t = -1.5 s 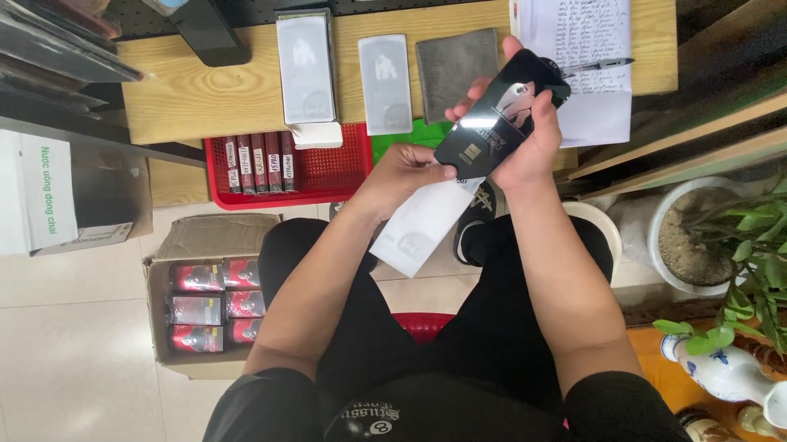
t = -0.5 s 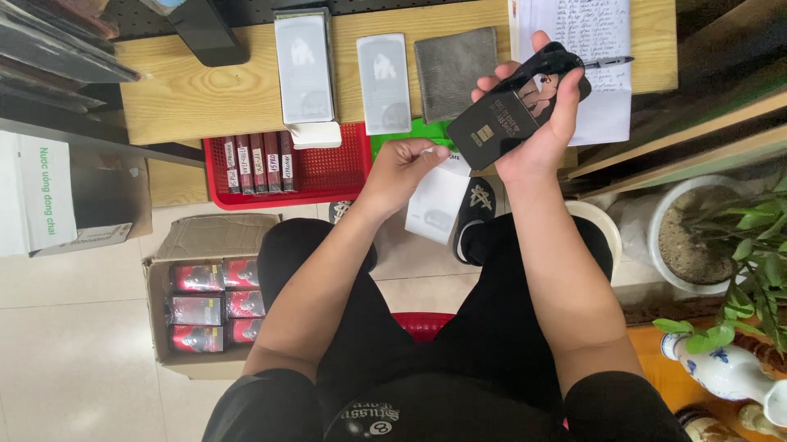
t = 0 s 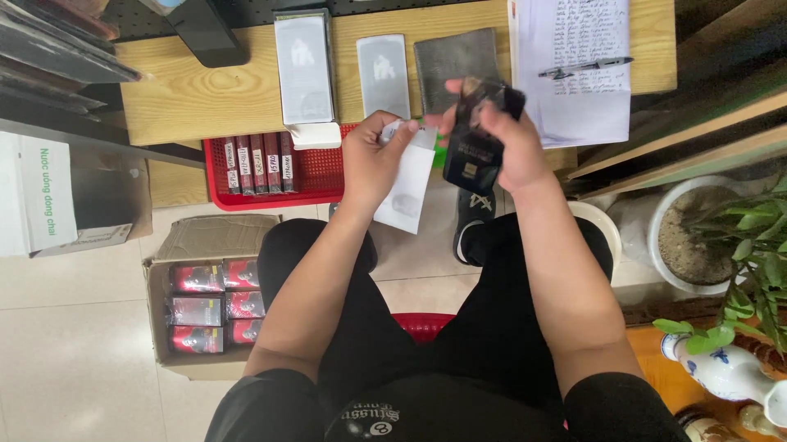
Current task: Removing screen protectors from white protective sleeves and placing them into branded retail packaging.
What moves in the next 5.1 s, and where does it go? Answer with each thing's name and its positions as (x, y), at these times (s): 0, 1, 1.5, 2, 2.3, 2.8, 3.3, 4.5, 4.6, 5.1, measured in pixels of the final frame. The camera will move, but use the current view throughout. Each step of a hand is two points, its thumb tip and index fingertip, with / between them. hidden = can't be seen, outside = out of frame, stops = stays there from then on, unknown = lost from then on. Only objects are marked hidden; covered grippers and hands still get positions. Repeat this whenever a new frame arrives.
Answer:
black glass screen protector with gorilla print: (481, 136) (493, 118) (497, 104) (504, 98) (500, 101) (496, 100) (502, 99) (508, 96) stops
white protective sleeve: (407, 179) (413, 165) (427, 187) (426, 189) (428, 188) (426, 188) (421, 184) (435, 170) stops
left hand: (415, 122)/(404, 140) (423, 138)/(422, 137) (445, 167)/(441, 160) (443, 169)/(442, 159) (444, 168)/(442, 161) (440, 158)/(440, 156) (432, 143)/(435, 152) (438, 145)/(436, 150) (435, 141)/(439, 146) (439, 146)/(436, 149)
right hand: (478, 111)/(449, 88) (527, 79)/(481, 60) (566, 71)/(511, 40) (574, 73)/(528, 34) (566, 74)/(523, 35) (561, 77)/(525, 35) (571, 71)/(526, 34) (578, 72)/(549, 39) (582, 72)/(551, 36) (577, 78)/(555, 35)

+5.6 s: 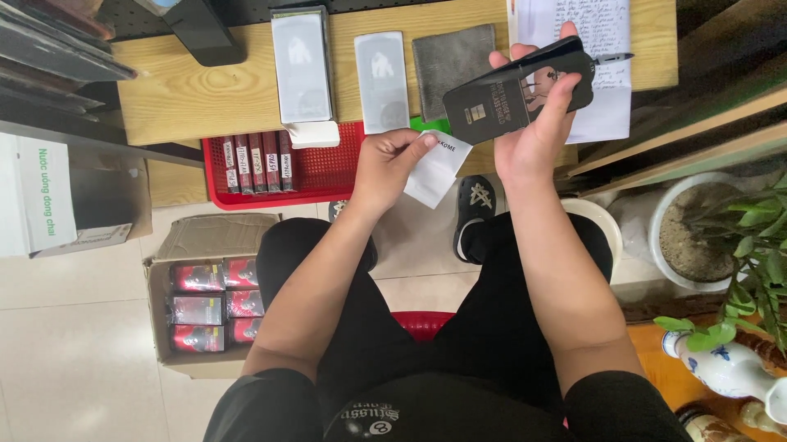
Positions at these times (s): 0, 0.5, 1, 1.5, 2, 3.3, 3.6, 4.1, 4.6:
black glass screen protector with gorilla print: (516, 92) (505, 97) (504, 94) (495, 111) (476, 123) (430, 129) hidden hidden hidden
white protective sleeve: (437, 169) (433, 168) (435, 172) (432, 186) (433, 190) (419, 191) (406, 185) (410, 174) (414, 167)
left hand: (432, 138)/(437, 149) (439, 146)/(434, 148) (441, 148)/(440, 145) (442, 155)/(441, 152) (445, 155)/(440, 158) (430, 138)/(427, 138) (418, 126)/(413, 127) (429, 134)/(420, 122) (431, 145)/(428, 132)
right hand: (579, 79)/(568, 31) (576, 77)/(552, 35) (569, 79)/(547, 33) (568, 74)/(507, 39) (514, 76)/(467, 57) (453, 100)/(433, 87) (414, 134)/(405, 117) (427, 128)/(424, 107) (428, 125)/(427, 113)

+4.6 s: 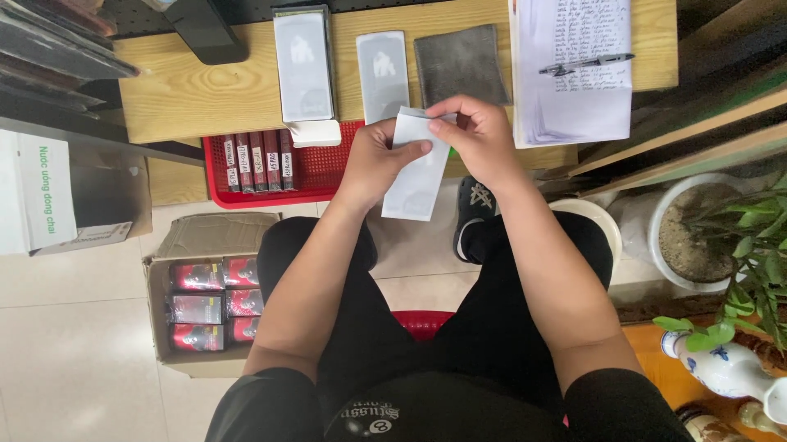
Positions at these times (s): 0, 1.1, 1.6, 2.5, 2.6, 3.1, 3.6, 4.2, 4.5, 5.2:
white protective sleeve: (416, 166) (394, 133) (398, 128) (413, 168) (415, 170) (382, 152) (369, 147) (370, 124) (401, 109) (339, 91)
left hand: (433, 144)/(430, 131) (378, 99)/(381, 104) (393, 103)/(394, 117) (417, 120)/(414, 138) (416, 122)/(415, 137) (354, 100)/(366, 118) (341, 84)/(347, 94) (329, 80)/(327, 77) (395, 121)/(387, 83) (340, 100)/(311, 65)
right hand: (430, 125)/(429, 112) (390, 165)/(391, 175) (389, 168)/(391, 184) (428, 120)/(432, 135) (431, 113)/(434, 126) (372, 179)/(372, 188) (377, 195)/(382, 207) (381, 172)/(395, 200) (412, 126)/(410, 156) (470, 81)/(460, 95)

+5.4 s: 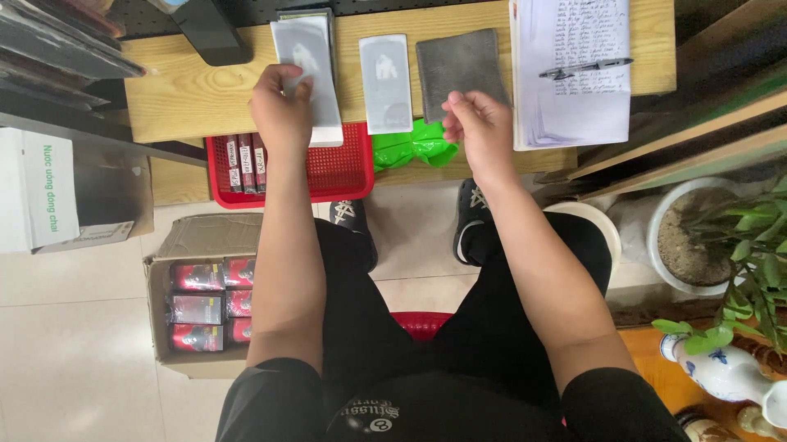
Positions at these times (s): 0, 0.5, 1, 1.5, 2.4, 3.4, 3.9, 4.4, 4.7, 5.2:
white protective sleeve: (386, 83) (386, 83) (386, 83) (393, 85) (446, 75) hidden hidden hidden (413, 134) hidden
left hand: (305, 82)/(301, 76) (330, 87)/(295, 68) (377, 104)/(362, 104) (387, 120)/(391, 136) (392, 127)/(399, 137) (327, 98)/(423, 102) (356, 101)/(443, 120) (332, 102)/(433, 117) (340, 102)/(431, 116) (357, 102)/(437, 126)
right hand: (453, 96)/(445, 108) (440, 107)/(434, 118) (440, 104)/(435, 111) (442, 106)/(437, 113) (439, 103)/(435, 121) (393, 166)/(397, 189) (394, 176)/(397, 184) (394, 180)/(395, 183) (390, 185)/(413, 206) (393, 173)/(409, 191)

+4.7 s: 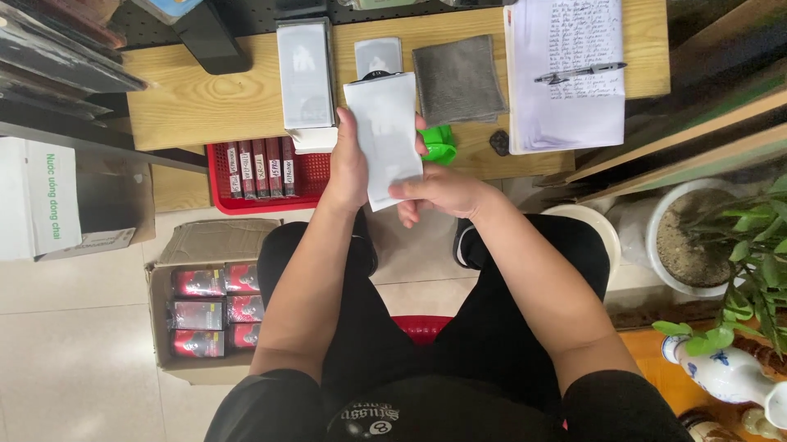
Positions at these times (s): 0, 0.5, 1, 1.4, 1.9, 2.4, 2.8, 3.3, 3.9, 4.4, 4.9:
white protective sleeve: (386, 140) (392, 139) (403, 158) (436, 197) (441, 199) (444, 204) (427, 219) (419, 176) (408, 161) (372, 145) (362, 138)
black glass screen protector with gorilla print: (376, 75) (387, 71) (406, 85) (458, 130) (476, 122) (523, 102) (447, 151) (421, 163) (411, 156) (378, 137) (365, 128)
left hand: (335, 109)/(426, 122) (352, 108)/(431, 130) (369, 108)/(436, 131) (407, 148)/(473, 159) (414, 153)/(482, 171) (431, 171)/(490, 183) (408, 141)/(472, 157) (388, 127)/(451, 132) (380, 119)/(432, 123) (332, 95)/(394, 93) (320, 97)/(388, 98)
right hand: (387, 190)/(410, 210) (389, 178)/(406, 195) (448, 137)/(426, 98) (493, 148)/(444, 100) (521, 121)/(472, 72) (594, 68)/(549, 29) (496, 98)/(459, 77) (472, 104)/(446, 80) (436, 144)/(412, 107) (394, 204)/(366, 166) (382, 222)/(353, 189)

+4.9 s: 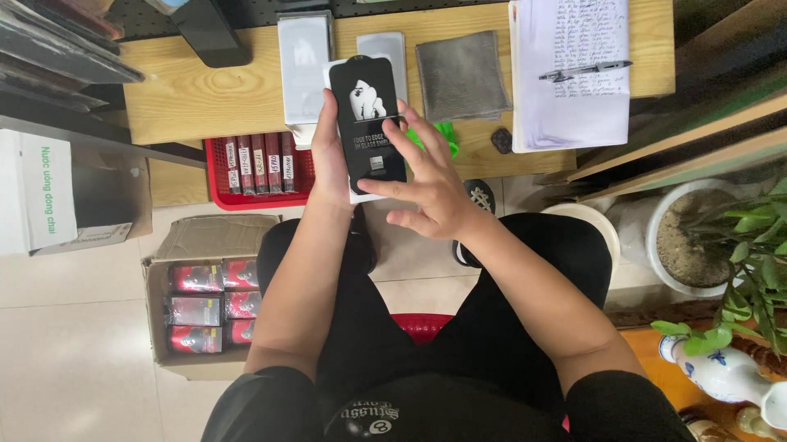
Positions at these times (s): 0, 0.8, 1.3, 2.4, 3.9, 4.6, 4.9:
white protective sleeve: (365, 135) (408, 157) (381, 145) (388, 147) (403, 165) (393, 147) (364, 130)
black glass screen protector with gorilla print: (369, 125) (411, 153) (386, 135) (394, 137) (415, 156) (398, 138) (368, 122)
left hand: (323, 92)/(393, 95) (385, 116)/(436, 126) (340, 88)/(405, 97) (361, 101)/(409, 105) (388, 125)/(442, 130) (362, 110)/(417, 103) (325, 95)/(397, 89)
right hand: (386, 221)/(356, 187) (439, 161)/(432, 102) (383, 215)/(357, 176) (398, 213)/(378, 155) (448, 149)/(434, 88) (440, 149)/(423, 95) (421, 172)/(397, 123)

